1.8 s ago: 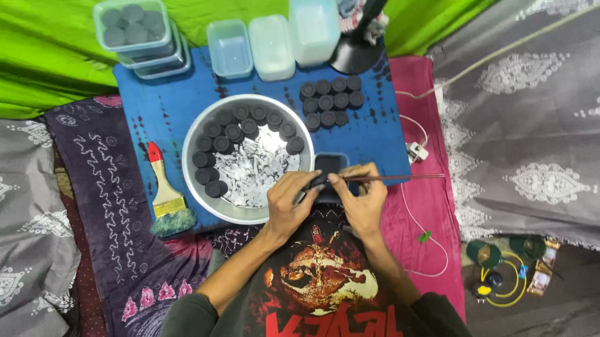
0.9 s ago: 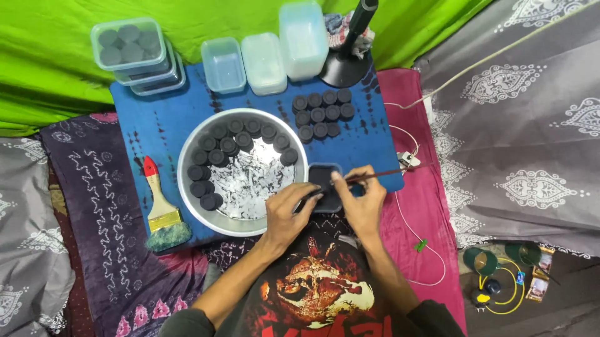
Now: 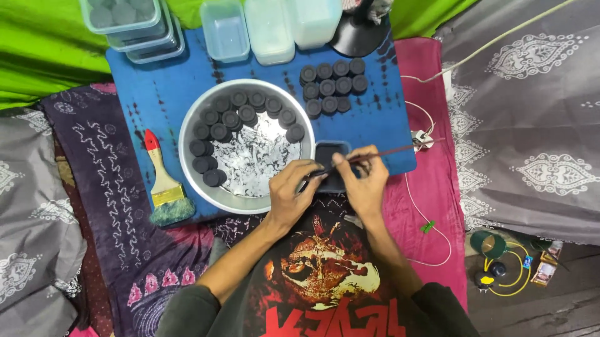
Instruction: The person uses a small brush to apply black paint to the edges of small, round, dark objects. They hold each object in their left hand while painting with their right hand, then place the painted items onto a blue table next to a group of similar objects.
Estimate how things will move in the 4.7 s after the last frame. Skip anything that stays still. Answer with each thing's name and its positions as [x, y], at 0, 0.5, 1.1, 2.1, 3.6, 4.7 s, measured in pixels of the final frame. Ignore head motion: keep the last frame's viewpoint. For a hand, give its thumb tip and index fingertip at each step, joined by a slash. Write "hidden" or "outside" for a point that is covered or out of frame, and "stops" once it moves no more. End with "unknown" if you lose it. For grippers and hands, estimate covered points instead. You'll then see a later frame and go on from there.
thin red-handled paintbrush: [377, 154] [387, 157] [394, 154] [401, 166] [391, 170] [387, 163]
right hand: [336, 156]/[348, 158] [335, 157]/[347, 161] [350, 151]/[359, 157] [348, 159]/[361, 167] [334, 163]/[349, 171] [343, 160]/[353, 163]

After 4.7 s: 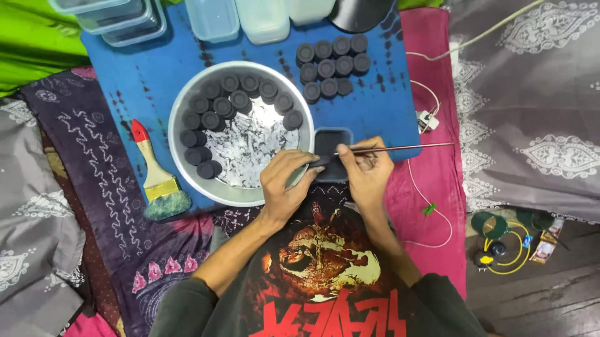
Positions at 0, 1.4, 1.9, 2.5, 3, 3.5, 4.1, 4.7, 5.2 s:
left hand: [322, 165]/[318, 160] [314, 166]/[301, 149] [320, 166]/[308, 154] [317, 165]/[307, 154] [322, 167]/[322, 158] [321, 166]/[317, 158] [323, 169]/[318, 158] [321, 170]/[321, 163] [323, 166]/[323, 160]

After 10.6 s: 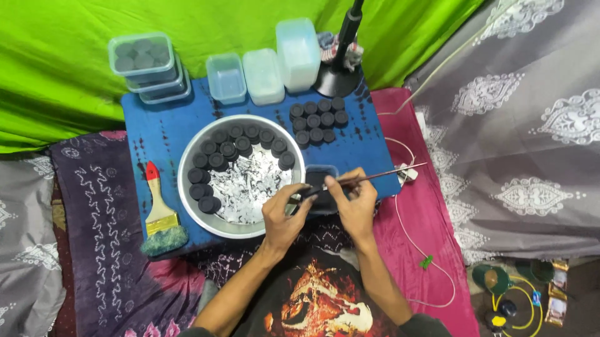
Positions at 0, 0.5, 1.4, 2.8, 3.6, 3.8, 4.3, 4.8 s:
right hand: [326, 178]/[336, 182] [328, 176]/[339, 179] [330, 178]/[339, 182] [323, 176]/[334, 180] [317, 183]/[328, 185] [315, 184]/[328, 189] [322, 174]/[332, 178] [319, 177]/[330, 181]

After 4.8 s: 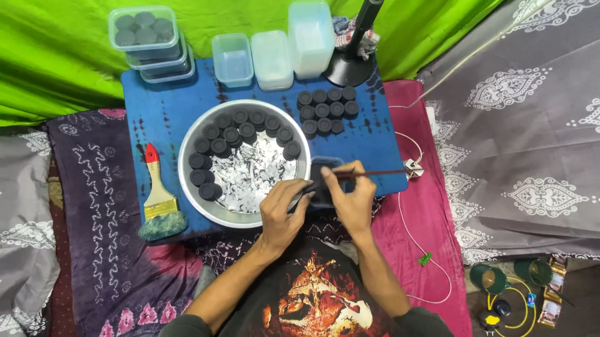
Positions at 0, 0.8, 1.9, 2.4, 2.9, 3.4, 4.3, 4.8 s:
thin red-handled paintbrush: [371, 173] [366, 178] [373, 187] [368, 175] [367, 172] [369, 180] [374, 182] [376, 183]
right hand: [324, 170]/[335, 174] [322, 175]/[333, 181] [316, 183]/[328, 190] [326, 170]/[337, 175] [327, 168]/[337, 173] [318, 181]/[329, 186] stops

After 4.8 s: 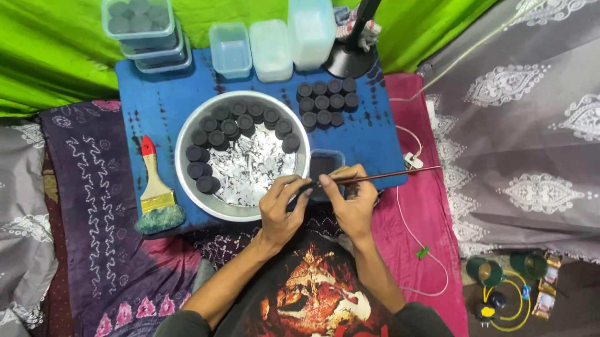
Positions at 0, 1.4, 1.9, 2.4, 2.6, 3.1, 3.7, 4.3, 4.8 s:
thin red-handled paintbrush: [377, 177] [369, 166] [371, 174] [370, 174] [362, 165] [372, 174] [367, 174] [372, 167] [374, 181]
right hand: [322, 174]/[334, 181] [321, 167]/[331, 170] [319, 173]/[332, 179] [318, 172]/[330, 178] [318, 166]/[328, 170] [320, 169]/[331, 175] [325, 170]/[334, 175] [322, 167]/[332, 171] [321, 180]/[334, 185]

